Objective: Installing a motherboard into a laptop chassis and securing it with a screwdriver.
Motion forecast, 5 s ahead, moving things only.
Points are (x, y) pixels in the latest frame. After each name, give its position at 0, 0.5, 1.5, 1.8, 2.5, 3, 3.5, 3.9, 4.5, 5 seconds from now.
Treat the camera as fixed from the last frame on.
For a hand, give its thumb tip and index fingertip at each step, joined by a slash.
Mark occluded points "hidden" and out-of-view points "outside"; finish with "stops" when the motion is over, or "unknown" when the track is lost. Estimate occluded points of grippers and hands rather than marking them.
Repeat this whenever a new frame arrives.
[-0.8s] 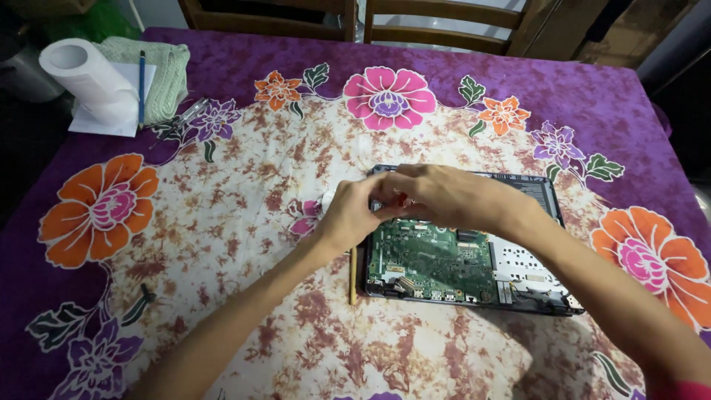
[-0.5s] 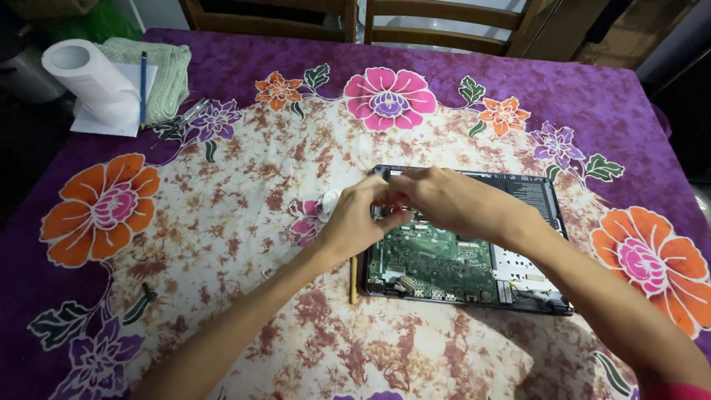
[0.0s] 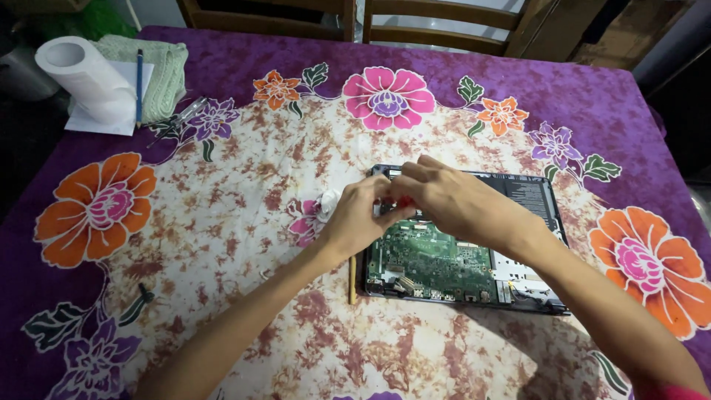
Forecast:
small red and yellow screwdriver: (403, 203) (407, 203) (417, 198) (410, 195) (413, 198) (411, 199) (402, 199) (402, 197) (402, 195) (382, 197)
left hand: (415, 217)/(398, 210) (387, 236)/(376, 200) (384, 234)/(375, 202) (383, 234)/(374, 202) (383, 234)/(376, 206) (383, 234)/(376, 206) (384, 234)/(376, 206) (382, 235)/(375, 206) (382, 215)/(383, 210) (379, 212)/(376, 208)
right hand: (401, 198)/(398, 197) (411, 202)/(409, 205) (416, 198)/(417, 198) (409, 193)/(412, 192) (417, 195)/(416, 195) (414, 196)/(413, 200) (406, 195)/(407, 198) (403, 193)/(405, 194) (402, 193)/(405, 194) (382, 197)/(393, 201)

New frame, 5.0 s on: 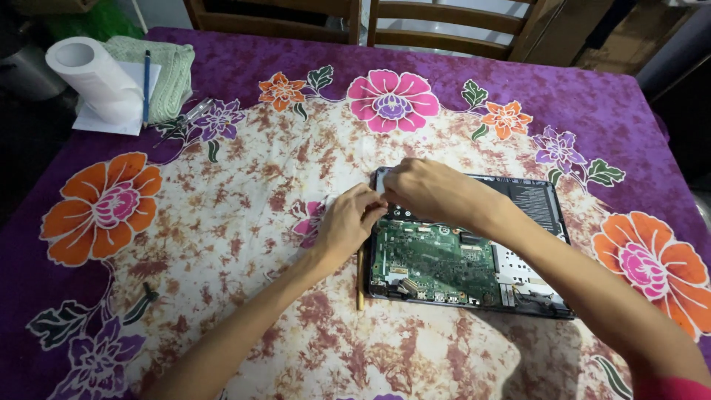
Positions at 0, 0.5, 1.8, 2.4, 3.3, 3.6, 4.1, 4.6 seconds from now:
small red and yellow screwdriver: (388, 199) (388, 197) (397, 183) (383, 201) (384, 209) (380, 209) (380, 207) (388, 206)
left hand: (383, 214)/(381, 210) (381, 217)/(382, 212) (401, 198)/(396, 191) (405, 202)/(400, 182) (408, 198)/(402, 200) (398, 196)/(397, 199) (396, 195)/(400, 197) (403, 195)/(408, 191)
right hand: (388, 199)/(398, 203) (386, 194)/(395, 193) (401, 190)/(400, 173) (406, 193)/(405, 181) (406, 190)/(397, 181) (408, 190)/(395, 177) (400, 191)/(398, 180) (408, 186)/(411, 188)

